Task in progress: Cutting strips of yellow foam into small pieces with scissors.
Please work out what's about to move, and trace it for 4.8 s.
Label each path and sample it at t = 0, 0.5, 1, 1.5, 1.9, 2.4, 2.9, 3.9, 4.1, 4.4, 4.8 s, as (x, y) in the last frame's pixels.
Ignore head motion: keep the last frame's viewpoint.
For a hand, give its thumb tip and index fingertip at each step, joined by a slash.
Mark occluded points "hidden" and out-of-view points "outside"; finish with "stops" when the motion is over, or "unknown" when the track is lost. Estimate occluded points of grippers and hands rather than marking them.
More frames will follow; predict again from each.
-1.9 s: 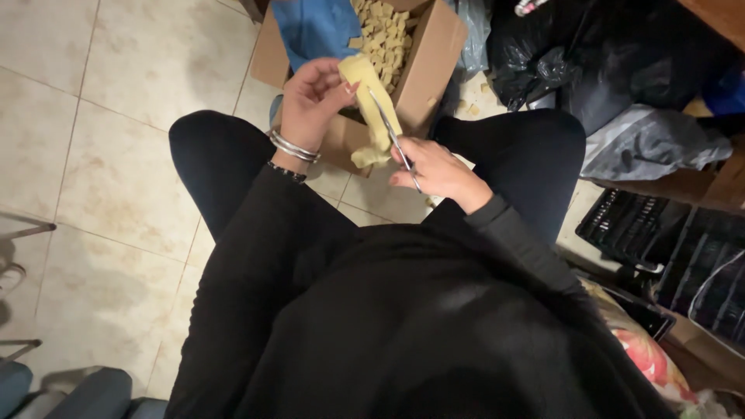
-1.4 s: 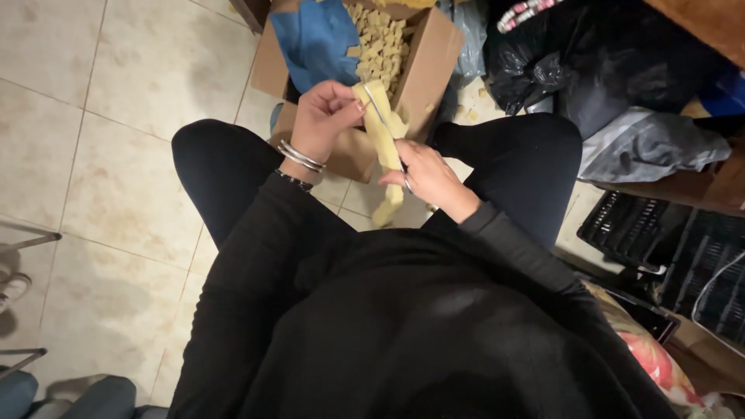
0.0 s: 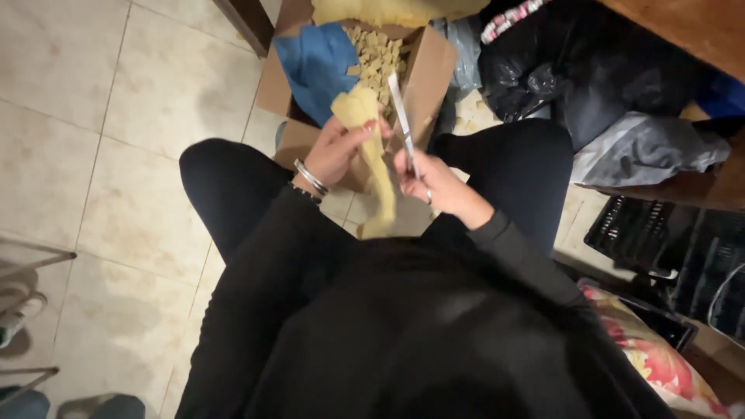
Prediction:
metal scissors: (405, 132) (443, 88) (456, 79) (443, 83) (443, 83) (447, 94) (389, 129) (384, 138) (382, 136) (386, 140) (384, 132)
yellow foam strip: (370, 140) (393, 133) (384, 112) (379, 120) (394, 119) (391, 118) (372, 115) (357, 120) stops
long pale yellow foam strip: (380, 186) (371, 153) hidden outside hidden hidden hidden hidden hidden hidden hidden
right hand: (400, 188)/(401, 173) (404, 123)/(406, 118) (419, 105)/(419, 107) (412, 114)/(415, 109) (411, 118)/(411, 116) (418, 129)/(417, 129) (380, 170)/(386, 165) (380, 168)/(391, 167) (380, 166)/(390, 168) (380, 169)/(387, 166) (380, 160)/(389, 164)

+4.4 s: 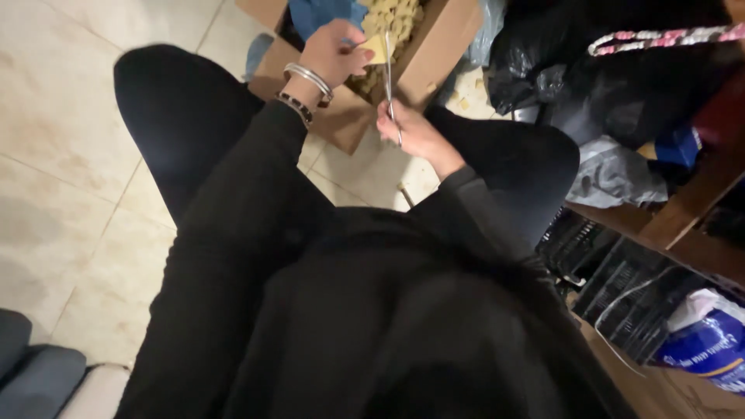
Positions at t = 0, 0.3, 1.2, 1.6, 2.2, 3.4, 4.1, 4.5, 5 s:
yellow foam strip: (371, 50) (365, 50) (363, 49) (376, 52) (359, 48) (363, 54) (356, 52) (359, 57) (364, 62)
left hand: (370, 53)/(359, 43) (366, 61)/(358, 41) (361, 53)/(355, 32) (377, 69)/(364, 45) (341, 49)/(345, 39) (366, 61)/(353, 35) (348, 64)/(336, 45) (352, 64)/(346, 48) (363, 70)/(359, 50)

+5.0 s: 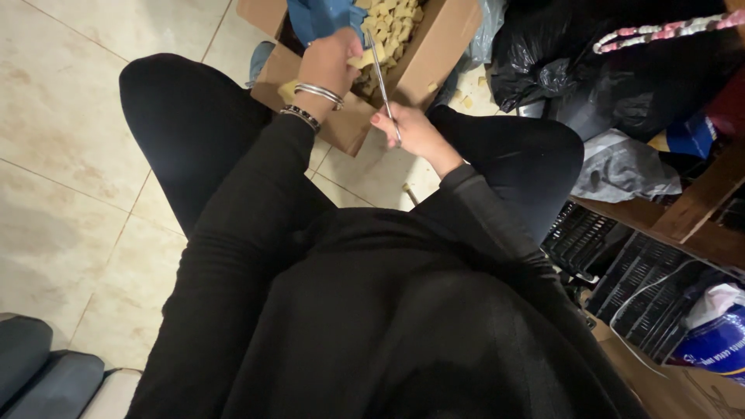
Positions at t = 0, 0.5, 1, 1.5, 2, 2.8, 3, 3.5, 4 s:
yellow foam strip: (359, 61) (354, 55) (350, 59) (344, 48) (358, 56) (362, 63) (353, 51) (353, 57) (361, 63)
left hand: (359, 69)/(353, 48) (360, 64)/(345, 37) (333, 67)/(330, 48) (329, 62)/(330, 48) (347, 65)/(344, 54) (352, 68)/(356, 56) (346, 58)/(343, 41) (353, 57)/(351, 44) (359, 73)/(341, 44)

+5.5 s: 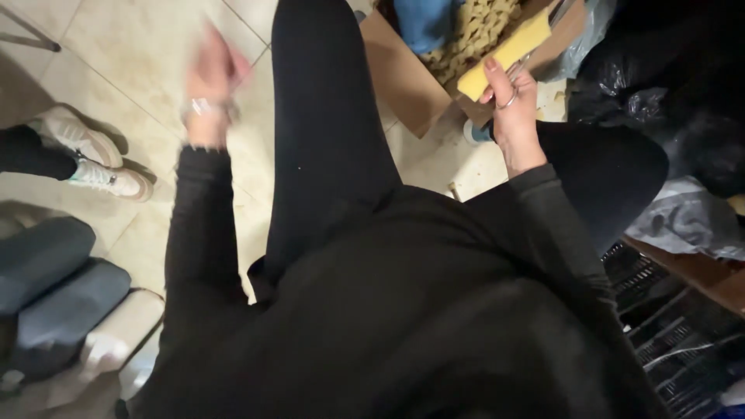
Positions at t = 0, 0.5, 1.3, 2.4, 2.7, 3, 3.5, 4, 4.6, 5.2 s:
metal scissors: (526, 58) (524, 62) (531, 60) (533, 78) (524, 71) (493, 86) (475, 82) (474, 81) stops
yellow foam strip: (504, 56) (503, 60) (506, 62) (517, 67) (500, 70) (472, 2) (492, 0) outside (473, 10) (478, 35)
left hand: (234, 62)/(243, 64) (300, 149)/(309, 154) (287, 132)/(298, 141) (472, 101)/(468, 82) (476, 98)/(476, 85) (472, 43)/(471, 27) (475, 38)/(474, 32) (468, 32)/(468, 24) outside (470, 22)/(471, 17)
right hand: (491, 63)/(486, 72) (494, 66)/(493, 74) (493, 69)/(491, 77) (502, 79)/(497, 83) (484, 85)/(478, 83) (466, 113)/(471, 100) (446, 122)/(454, 116) (446, 118)/(455, 122) (438, 123)/(455, 125) (444, 124)/(455, 116)

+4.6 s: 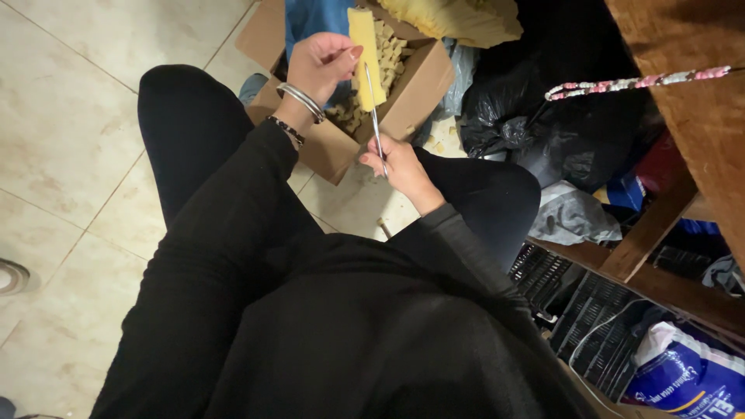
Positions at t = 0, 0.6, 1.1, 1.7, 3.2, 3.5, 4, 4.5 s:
metal scissors: (376, 121) (377, 118) (383, 110) (388, 116) (438, 97) (456, 92) (441, 97) (390, 114)
yellow foam strip: (367, 59) (376, 79) (377, 75) (383, 95) (396, 104) (390, 104) (378, 87) (368, 81)
left hand: (359, 49)/(356, 48) (366, 69)/(367, 65) (370, 64)/(369, 67) (374, 91)/(368, 97) (388, 108)/(386, 94) (389, 122)/(384, 86) (378, 97)/(380, 77) (368, 89)/(372, 70)
right hand: (360, 157)/(375, 157) (364, 157)/(373, 149) (366, 147)/(375, 148) (375, 149)/(379, 147) (392, 114)/(399, 99) (410, 107)/(412, 98) (411, 110)/(405, 110) (375, 138)/(377, 140)

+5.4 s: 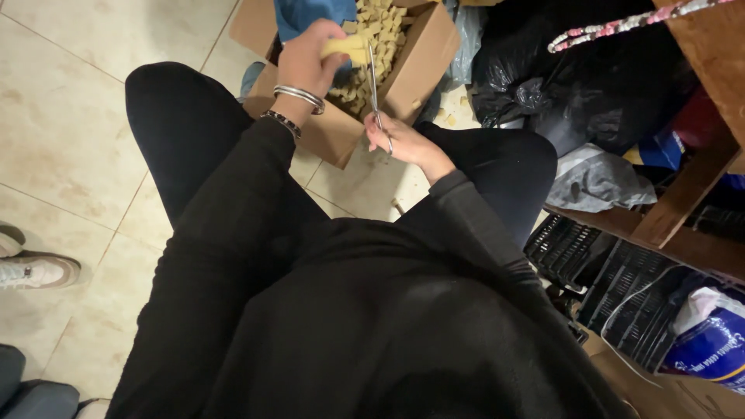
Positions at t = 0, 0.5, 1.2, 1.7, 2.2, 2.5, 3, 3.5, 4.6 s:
yellow foam strip: (346, 49) (346, 55) (351, 63) (344, 49) (356, 54) (353, 49) (362, 59) (358, 51) (359, 78)
left hand: (345, 53)/(337, 35) (351, 60)/(348, 43) (361, 75)/(357, 56) (356, 55)/(348, 41) (364, 70)/(355, 43) (355, 58)/(348, 38) (367, 66)/(363, 49) (352, 52)/(346, 41) (361, 67)/(358, 67)

